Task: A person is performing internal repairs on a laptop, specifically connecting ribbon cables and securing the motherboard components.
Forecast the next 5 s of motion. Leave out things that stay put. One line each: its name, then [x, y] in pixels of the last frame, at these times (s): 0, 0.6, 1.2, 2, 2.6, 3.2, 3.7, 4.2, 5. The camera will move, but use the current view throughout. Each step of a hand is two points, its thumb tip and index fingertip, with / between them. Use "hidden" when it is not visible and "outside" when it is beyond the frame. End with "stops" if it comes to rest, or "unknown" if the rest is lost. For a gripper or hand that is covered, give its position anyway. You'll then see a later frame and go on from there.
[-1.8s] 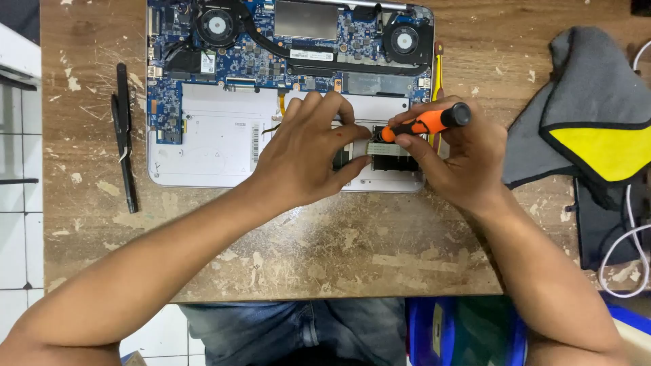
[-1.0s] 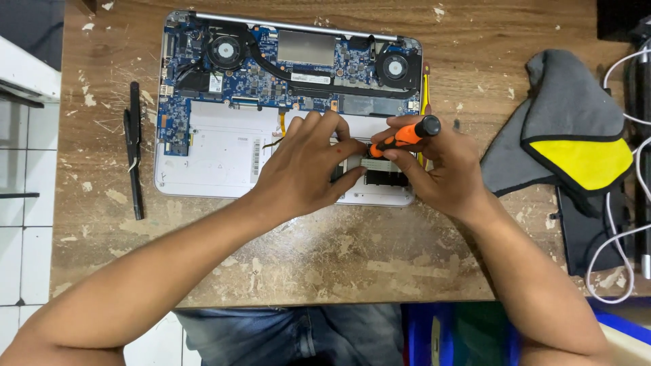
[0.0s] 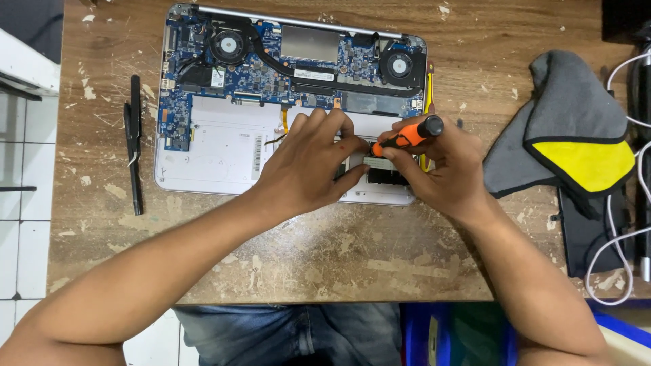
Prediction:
open silver laptop: [291, 106] [291, 106] [291, 106] [291, 106] [291, 106] [291, 106] [299, 109] [302, 113] [309, 111]
orange and black screwdriver: [406, 137] [412, 133] [406, 140] [396, 141] [396, 140] [444, 107] [446, 108] [436, 116] [431, 112]
left hand: [363, 166]/[360, 151] [362, 167]/[361, 152] [362, 168]/[359, 152] [362, 167]/[359, 151] [361, 167]/[358, 149] [368, 214]/[364, 147] [361, 225]/[365, 161] [363, 227]/[367, 167] [344, 236]/[364, 177]
right hand: [388, 150]/[395, 128] [392, 145]/[404, 124] [376, 148]/[395, 131] [378, 155]/[417, 120] [377, 154]/[414, 121] [417, 123]/[483, 81] [416, 121]/[482, 81] [412, 123]/[466, 80] [419, 116]/[456, 57]

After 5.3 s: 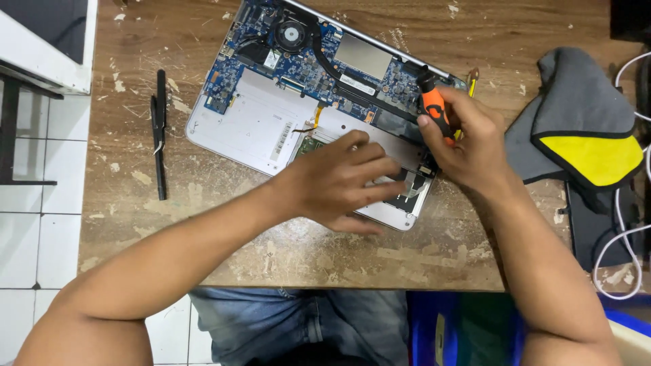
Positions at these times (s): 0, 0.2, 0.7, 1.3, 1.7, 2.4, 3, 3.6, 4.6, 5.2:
orange and black screwdriver: [436, 110] [435, 123] [416, 134] [411, 133] [419, 122] [472, 132] [462, 145] stops
small yellow-handled brush: [467, 102] [467, 102] [467, 102] [467, 102] [467, 102] [467, 102] [529, 150] [349, 174] [246, 151] [194, 160]
left hand: [389, 236]/[400, 185] [396, 249]/[415, 207] [395, 236]/[428, 191] [394, 235]/[430, 188] [392, 229]/[428, 181] [438, 213]/[446, 162] [443, 207]/[459, 169] [334, 157]/[329, 147] [240, 116]/[251, 120] [236, 112]/[252, 112]
right hand: [424, 115]/[432, 98] [414, 123]/[418, 124] [407, 134]/[429, 145] [401, 136]/[417, 137] [406, 129]/[415, 110] [461, 127]/[473, 118] [475, 132]/[485, 123] [378, 153]/[371, 134] [349, 146]/[362, 151] [316, 147]/[318, 147]

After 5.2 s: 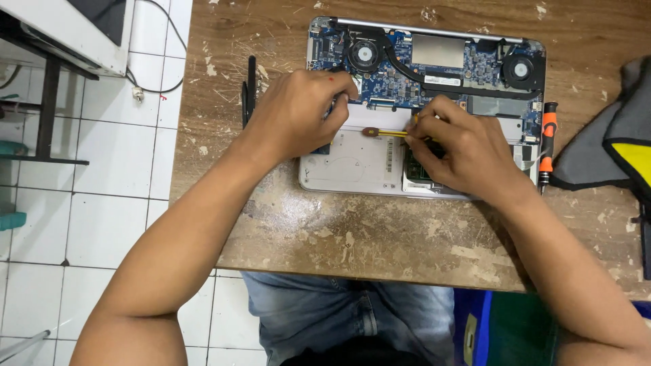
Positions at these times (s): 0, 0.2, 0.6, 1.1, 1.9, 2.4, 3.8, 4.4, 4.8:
small yellow-handled brush: [407, 135] [387, 131] [382, 142] [419, 124] [398, 127] [394, 139] [408, 155] [407, 174] [413, 164]
left hand: [341, 97]/[353, 98] [338, 95]/[348, 95] [316, 92]/[325, 96] [329, 101]/[336, 112] [334, 103]/[342, 111] [329, 103]/[341, 111] [332, 99]/[342, 105] [342, 119]/[355, 119] [359, 117]/[354, 121]
right hand: [409, 136]/[411, 136] [389, 133]/[394, 133] [385, 143]/[389, 139] [423, 123]/[432, 127] [401, 128]/[409, 129] [397, 140]/[405, 141] [412, 159]/[415, 159] [410, 177]/[410, 179] [416, 167]/[422, 169]

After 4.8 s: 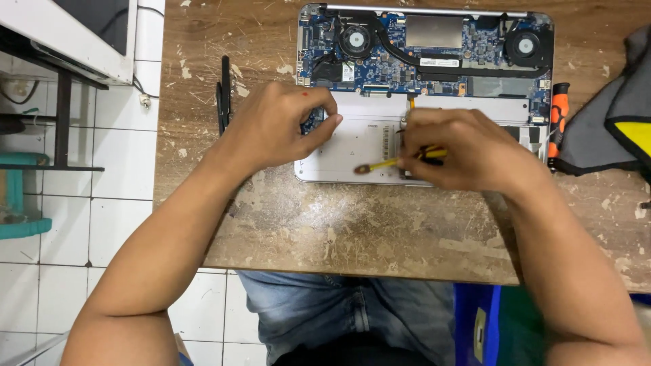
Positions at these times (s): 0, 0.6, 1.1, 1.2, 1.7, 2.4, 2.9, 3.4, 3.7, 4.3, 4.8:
small yellow-handled brush: [401, 161] [407, 133] [400, 158] [392, 165] [396, 174] [385, 166] [357, 156] [351, 174] [352, 179] [406, 172] [410, 168]
left hand: [337, 116]/[332, 120] [338, 118]/[329, 118] [337, 107]/[332, 111] [339, 107]/[331, 112] [344, 108]/[331, 109] [341, 104]/[327, 109] [339, 100]/[316, 109] [336, 102]/[312, 114] [333, 105]/[312, 119] [338, 118]/[328, 122] [347, 139]/[335, 135]
right hand: [403, 164]/[409, 166] [409, 135]/[413, 133] [403, 161]/[412, 159] [394, 169]/[398, 164] [396, 178]/[399, 180] [384, 169]/[396, 170] [359, 160]/[365, 160] [355, 178]/[361, 174] [358, 181]/[364, 179] [410, 175]/[410, 176] [415, 173]/[420, 178]

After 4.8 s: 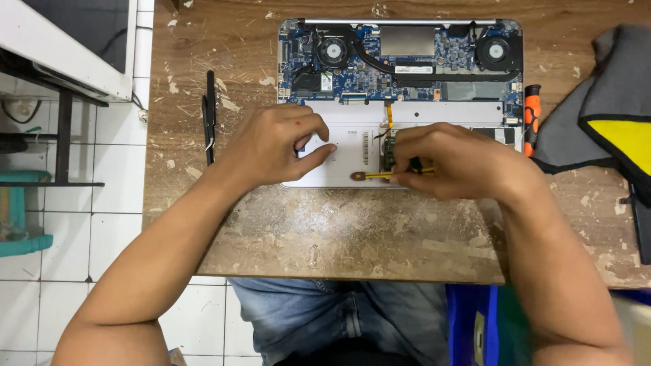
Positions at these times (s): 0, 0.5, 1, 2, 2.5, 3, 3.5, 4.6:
open silver laptop: [400, 102] [401, 103] [411, 93] [413, 90] [410, 109] [407, 124] [405, 117] [401, 83]
small yellow-handled brush: [395, 174] [405, 172] [446, 138] [472, 98] [473, 73] [469, 70] [457, 80] [469, 143]
left hand: [332, 148]/[321, 144] [300, 107]/[310, 72] [303, 131]/[315, 109] [353, 144]/[341, 125] [434, 245]/[430, 226] [469, 239]/[455, 222] [500, 200]/[499, 194] [424, 157]/[400, 129]
right hand: [400, 179]/[405, 182] [416, 194]/[400, 162] [461, 174]/[465, 154] [465, 122]/[490, 121] [447, 93]/[476, 59] [444, 100]/[458, 42] [444, 96]/[446, 74] [461, 149]/[469, 148]

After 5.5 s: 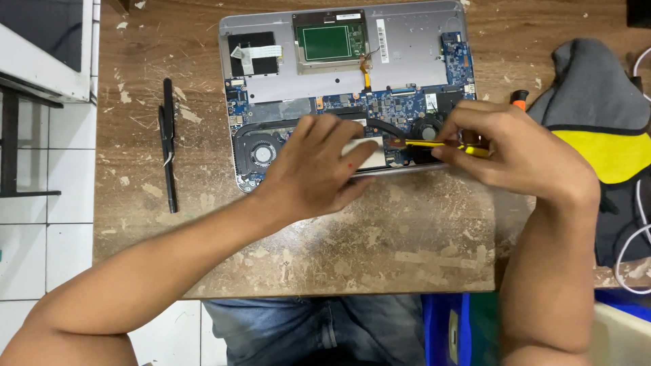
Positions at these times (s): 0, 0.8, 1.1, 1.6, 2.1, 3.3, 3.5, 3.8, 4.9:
small yellow-handled brush: [441, 145] [413, 133] [372, 143] [362, 153] [371, 170] [434, 131] [417, 140] [416, 132] [348, 172]
left hand: [372, 183]/[371, 144] [370, 175]/[364, 115] [369, 180]/[363, 116] [369, 164]/[365, 108] [322, 139]/[368, 120] [365, 164]/[370, 143] [365, 165]/[370, 143] [364, 166]/[363, 138] [333, 153]/[362, 117]
right hand: [438, 154]/[442, 152] [409, 136]/[416, 135] [369, 146]/[374, 145] [353, 159]/[366, 152] [373, 177]/[374, 170] [430, 135]/[444, 137] [415, 141]/[429, 144] [414, 132]/[426, 131] [350, 179]/[364, 177]

